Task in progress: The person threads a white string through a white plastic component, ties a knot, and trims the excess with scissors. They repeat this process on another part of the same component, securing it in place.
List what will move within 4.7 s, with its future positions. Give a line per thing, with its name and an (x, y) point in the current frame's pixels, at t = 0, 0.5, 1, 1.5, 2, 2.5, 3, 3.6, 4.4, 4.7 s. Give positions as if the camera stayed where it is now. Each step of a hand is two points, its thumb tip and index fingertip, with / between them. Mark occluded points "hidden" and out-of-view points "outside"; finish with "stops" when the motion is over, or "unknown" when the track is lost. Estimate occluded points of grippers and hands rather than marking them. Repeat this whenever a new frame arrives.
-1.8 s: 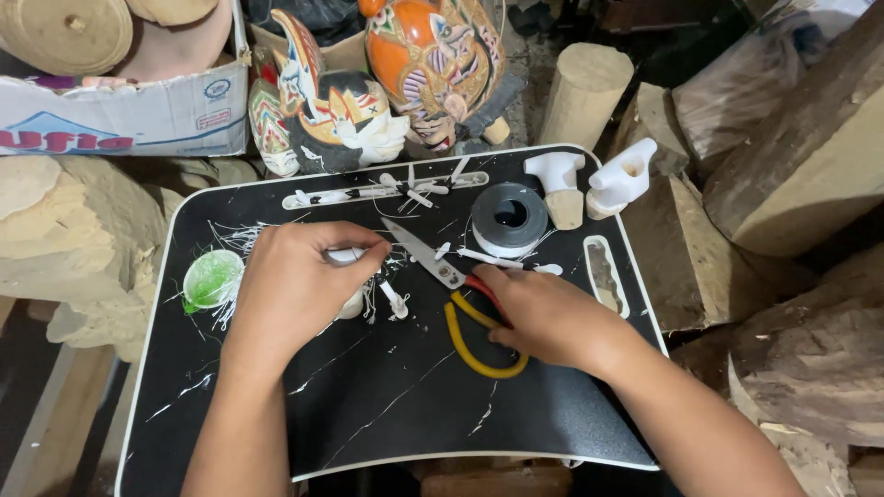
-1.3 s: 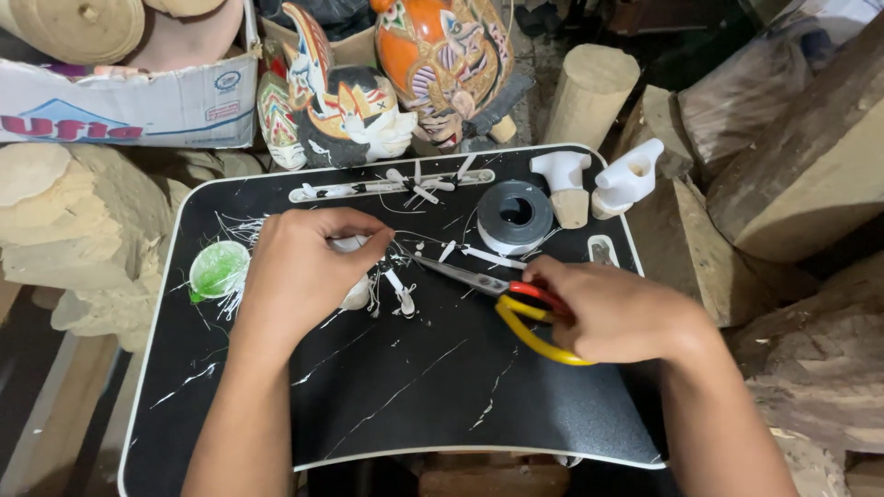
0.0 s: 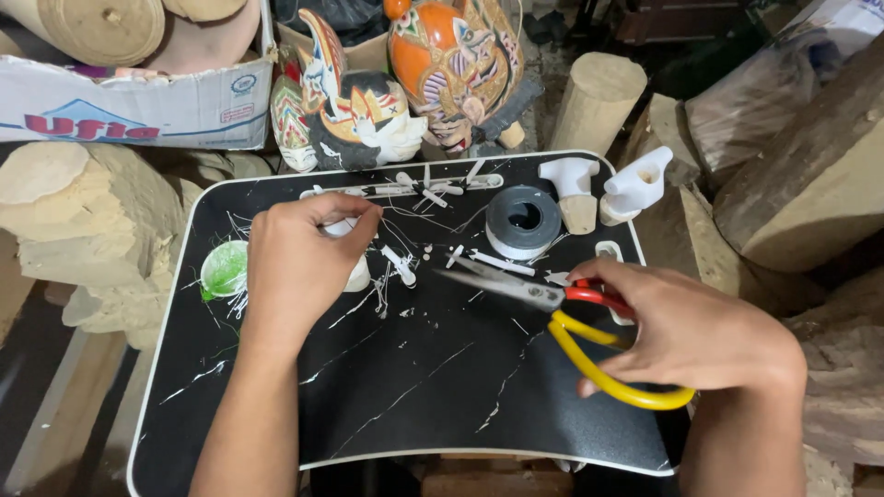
scissors with red and yellow handles: (558, 306) (559, 285) (556, 263) (559, 267) (546, 261) (540, 258) (541, 257) (550, 271) (516, 326) (509, 325)
white puppet torso with jointed arm: (355, 265) (357, 265) (356, 261) (353, 262) (355, 262) (356, 263) (356, 263) (366, 280) (394, 314) (403, 320)
thin white string: (394, 211) (394, 210) (391, 205) (387, 204) (389, 205) (391, 206) (390, 205) (407, 227) (444, 267) (463, 276)
left hand: (367, 215)/(358, 209) (367, 215)/(357, 208) (365, 209)/(355, 204) (363, 213)/(356, 205) (366, 211)/(363, 204) (366, 211)/(363, 204) (364, 212)/(363, 204) (388, 233)/(388, 225) (430, 273)/(429, 263) (443, 284)/(445, 272)
right hand: (588, 397)/(586, 288) (573, 375)/(592, 268) (614, 272)/(600, 318) (628, 224)/(569, 281) (605, 216)/(555, 276) (594, 211)/(548, 278) (601, 208)/(544, 271) (576, 287)/(550, 264) (540, 341)/(523, 314) (540, 326)/(526, 319)

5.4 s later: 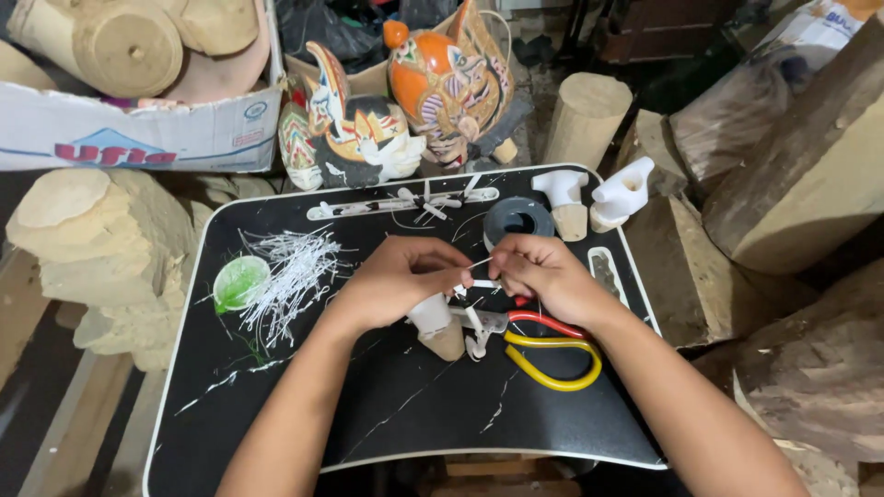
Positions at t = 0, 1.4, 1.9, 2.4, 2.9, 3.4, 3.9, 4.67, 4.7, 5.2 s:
white puppet torso with jointed arm: (435, 322) (444, 317) (451, 317) (453, 315) (452, 310) (458, 305) (462, 305) (460, 310) stops
thin white string: (478, 264) (474, 250) (475, 252) (475, 245) (481, 240) (483, 242) (477, 242) (491, 249) stops
left hand: (463, 282)/(469, 268) (462, 258)/(466, 251) (466, 258)/(469, 247) (469, 255)/(470, 249) (472, 256)/(475, 245) (467, 250)/(473, 249) (457, 244)/(463, 243) (477, 261)/(476, 253) (477, 261)/(477, 253) (485, 253)/(478, 250)
right hand: (502, 255)/(492, 273) (495, 266)/(483, 257) (482, 266)/(473, 255) (483, 261)/(475, 254) (491, 257)/(484, 253) (495, 251)/(496, 250) (493, 256)/(495, 245) (488, 250)/(483, 242) stops

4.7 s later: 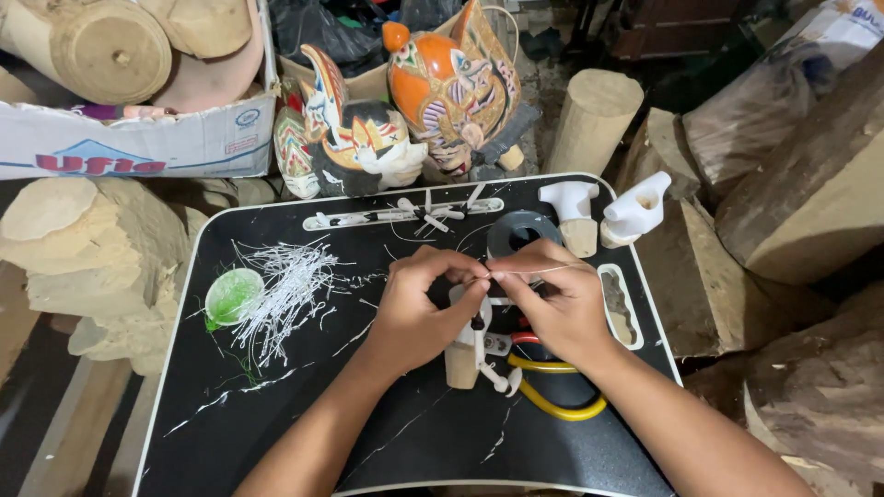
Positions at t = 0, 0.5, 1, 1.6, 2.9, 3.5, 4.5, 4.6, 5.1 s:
white puppet torso with jointed arm: (464, 340) (463, 342) (467, 334) (469, 334) (466, 343) (470, 336) (470, 332) (470, 333) (464, 309)
thin white string: (497, 275) (502, 273) (484, 266) (479, 275) (470, 288) (481, 284) (467, 278) (468, 279) (472, 268)
left hand: (482, 286)/(483, 277) (491, 280)/(484, 277) (478, 272)/(482, 274) (480, 278)/(478, 270) (481, 285)/(480, 302) (473, 278)/(473, 285) (466, 278)/(465, 282) (465, 279)/(464, 282) (433, 253)/(432, 258)
right hand: (496, 274)/(491, 265) (495, 271)/(492, 263) (487, 280)/(487, 252) (491, 287)/(485, 280) (496, 293)/(484, 292) (524, 276)/(505, 288) (489, 293)/(476, 268) (489, 291)/(479, 284) (499, 276)/(493, 276)

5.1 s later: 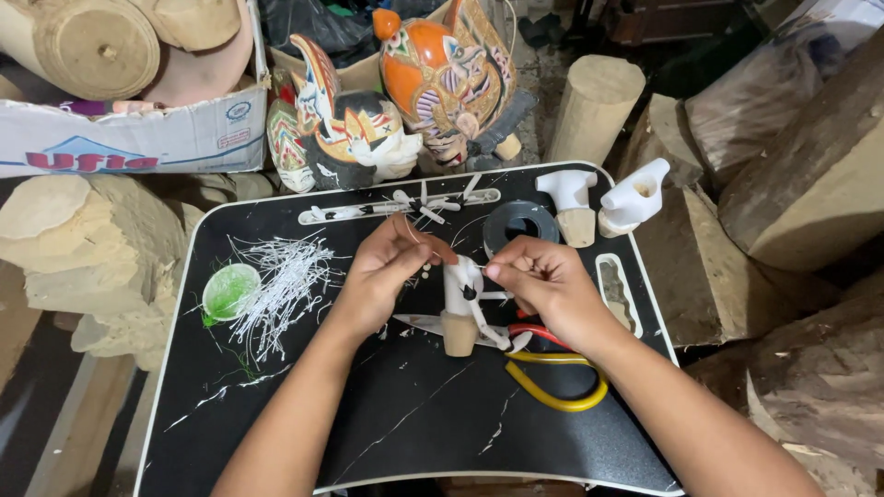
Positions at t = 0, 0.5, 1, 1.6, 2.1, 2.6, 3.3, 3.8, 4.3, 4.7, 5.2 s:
white puppet torso with jointed arm: (460, 304) (461, 308) (463, 319) (462, 318) (457, 326) (467, 333) (454, 328) stops
left hand: (427, 247)/(426, 252) (404, 221)/(415, 237) (416, 229)/(422, 248) (424, 227)/(422, 248) (460, 247)/(467, 244) (473, 265)/(481, 283) (459, 261)/(472, 262) (463, 272)/(475, 263) (457, 269)/(471, 266) (456, 269)/(467, 272) (451, 271)/(455, 267)
right hand: (494, 270)/(488, 269) (483, 273)/(509, 306) (492, 276)/(526, 309) (486, 273)/(530, 306) (507, 269)/(493, 270) (494, 265)/(481, 257) (484, 287)/(483, 275) (494, 265)/(475, 249) (488, 273)/(464, 273) (477, 275)/(465, 278) (494, 264)/(486, 264)

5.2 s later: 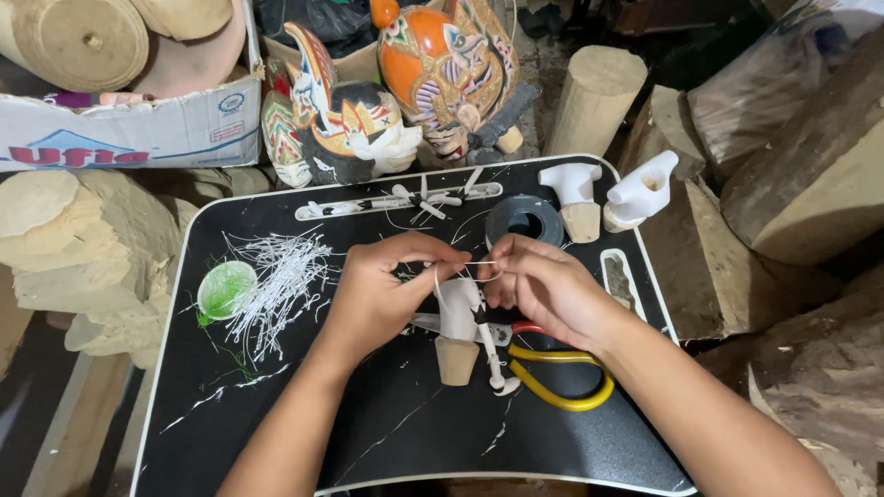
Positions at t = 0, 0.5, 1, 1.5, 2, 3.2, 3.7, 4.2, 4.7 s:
thin white string: (472, 264) (486, 277) (473, 282) (470, 279) (470, 281) (454, 253) (494, 263) (488, 244) (457, 233)
left hand: (455, 267)/(460, 262) (444, 283)/(452, 266) (445, 270)/(459, 259) (391, 211)/(417, 263) (415, 218)/(416, 279) (481, 260)/(459, 170) (486, 281)/(493, 278) (483, 279)/(484, 267) (456, 248)/(456, 238)
right hand: (499, 259)/(490, 258) (547, 265)/(536, 265) (496, 301)/(482, 293) (485, 280)/(493, 308) (483, 280)/(522, 305) (491, 280)/(478, 277) (515, 256)/(497, 245) (521, 259)/(522, 183) (548, 376)/(533, 336)

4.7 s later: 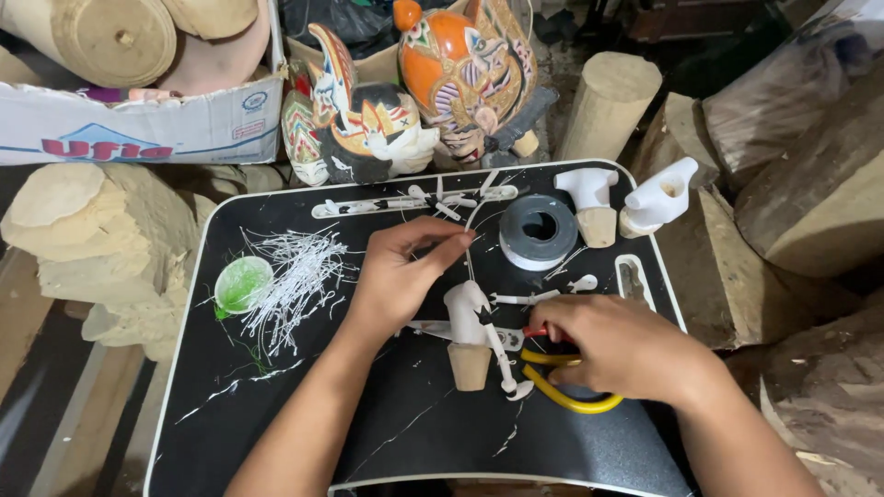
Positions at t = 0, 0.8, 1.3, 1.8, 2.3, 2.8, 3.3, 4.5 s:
scissors with red and yellow handles: (524, 342) (521, 340) (523, 341) (518, 331) (528, 322) (527, 286) (542, 240) (534, 272)
white puppet torso with jointed arm: (468, 334) (462, 334) (463, 329) (449, 306) (433, 274) (427, 258) (441, 303) (477, 305)
thin white string: (470, 232) (450, 224) (446, 222) (427, 212) (390, 206) (372, 204) (393, 210) (435, 225)
left hand: (468, 247)/(469, 238) (444, 238)/(448, 226) (439, 226)/(441, 217) (421, 221)/(424, 210) (371, 188)/(381, 184) (346, 187)/(356, 181) (368, 199)/(377, 189) (415, 213)/(424, 207)
right hand: (558, 377)/(543, 337) (569, 390)/(529, 330) (573, 371)/(527, 305) (577, 369)/(533, 306) (572, 354)/(546, 310) (544, 321)/(524, 278) (518, 291)/(520, 251) (497, 301)/(508, 262)

